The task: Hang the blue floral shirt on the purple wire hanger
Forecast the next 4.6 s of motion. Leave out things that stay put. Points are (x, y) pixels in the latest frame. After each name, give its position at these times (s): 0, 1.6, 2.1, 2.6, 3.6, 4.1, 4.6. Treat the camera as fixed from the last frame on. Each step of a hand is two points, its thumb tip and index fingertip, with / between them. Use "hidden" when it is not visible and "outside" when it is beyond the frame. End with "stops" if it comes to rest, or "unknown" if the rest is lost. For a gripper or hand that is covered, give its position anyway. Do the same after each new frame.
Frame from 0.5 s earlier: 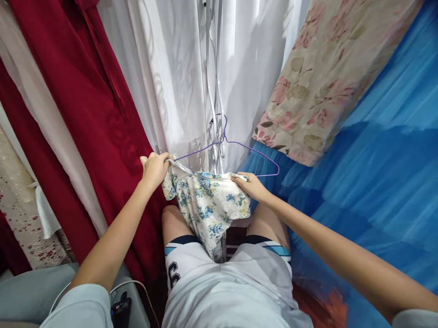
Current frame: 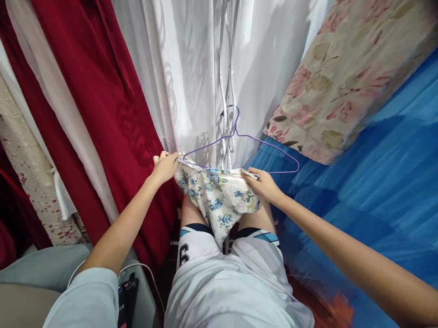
blue floral shirt: (219, 198) (237, 194) (234, 193) (236, 191) hidden hidden (215, 189)
purple wire hanger: (236, 150) (230, 149) (231, 151) (237, 148) hidden hidden (226, 148)
left hand: (178, 162)/(181, 163) (188, 150)/(191, 150) (183, 158)/(184, 155) (186, 170)/(187, 168) unknown
right hand: (243, 174)/(252, 182) (278, 155)/(264, 171) unknown

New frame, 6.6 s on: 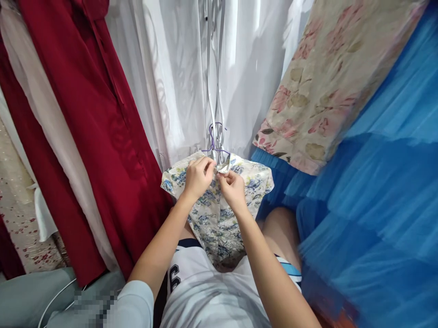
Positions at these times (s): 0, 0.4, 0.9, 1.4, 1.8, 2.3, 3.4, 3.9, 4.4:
blue floral shirt: (218, 205) (216, 201) (215, 198) (226, 218) (228, 239) (222, 252) (229, 216) (221, 203) (223, 203)
left hand: (216, 164)/(216, 169) (204, 156)/(206, 158) (191, 150)/(191, 151) (206, 196)/(215, 201) (241, 201)/(242, 201) (240, 205)/(234, 195) (186, 218)/(186, 218) (170, 165)/(174, 165) (179, 166)/(178, 166)
right hand: (218, 174)/(222, 181) (218, 181)/(221, 189) (219, 190)/(223, 196) (225, 206)/(229, 211) (245, 213)/(242, 230) (226, 253)/(228, 247) (240, 165)/(238, 167) (242, 159)/(240, 160) unknown

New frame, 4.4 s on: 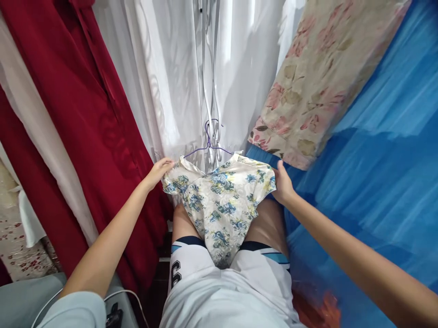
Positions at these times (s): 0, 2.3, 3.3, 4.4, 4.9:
blue floral shirt: (220, 200) (218, 200) (228, 193) (226, 203) (224, 196)

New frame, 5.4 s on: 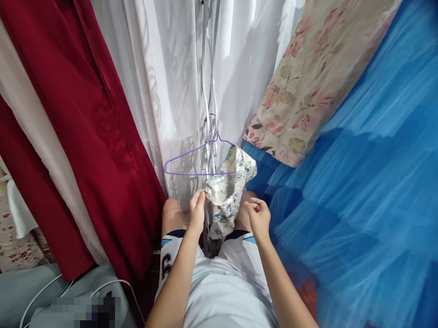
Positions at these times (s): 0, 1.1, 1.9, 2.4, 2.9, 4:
blue floral shirt: (227, 196) (232, 238) (206, 208) (212, 212) (216, 227) (205, 203)
left hand: (206, 195)/(209, 196) (211, 247)/(204, 241) (172, 193)/(173, 190) (177, 198)/(183, 193) unknown
right hand: (247, 203)/(250, 200) (234, 221)/(232, 223) (225, 176)/(228, 174) (232, 177)/(235, 178) (232, 181)/(234, 179) (221, 181)/(226, 184)

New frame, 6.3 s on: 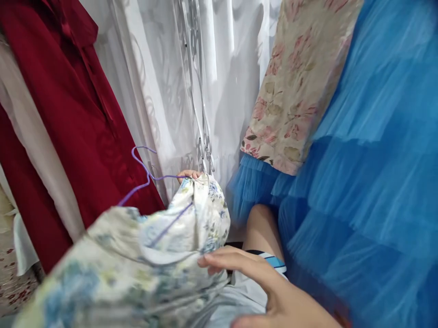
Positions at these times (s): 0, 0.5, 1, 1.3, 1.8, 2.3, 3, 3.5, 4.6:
blue floral shirt: hidden hidden (200, 214) (202, 214) (204, 210) (208, 215) (201, 206) (225, 239) (214, 218)
right hand: outside/(213, 267) (212, 282)/(203, 283) (214, 222)/(217, 227) (215, 222)/(221, 234) (209, 196)/(213, 206) (203, 172)/(204, 179) (203, 201)/(206, 208) (215, 213)/(215, 218) (221, 173)/(221, 172)

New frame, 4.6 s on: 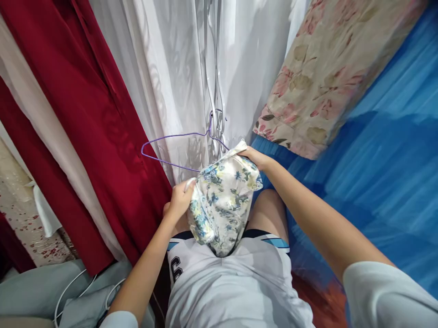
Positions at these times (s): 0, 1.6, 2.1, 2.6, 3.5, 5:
blue floral shirt: (222, 199) (225, 182) (166, 232) (222, 179) (219, 192) (230, 190)
purple wire hanger: (202, 150) (214, 132) (158, 185) (242, 132) (228, 143) (228, 143)
left hand: (198, 184)/(196, 193) (193, 145)/(193, 148) (176, 147)/(183, 163) unknown
right hand: (232, 154)/(232, 153) (280, 119)/(273, 129) (217, 205)/(208, 167) (265, 162)/(274, 136) (239, 206)/(237, 212) (229, 144)/(226, 153)

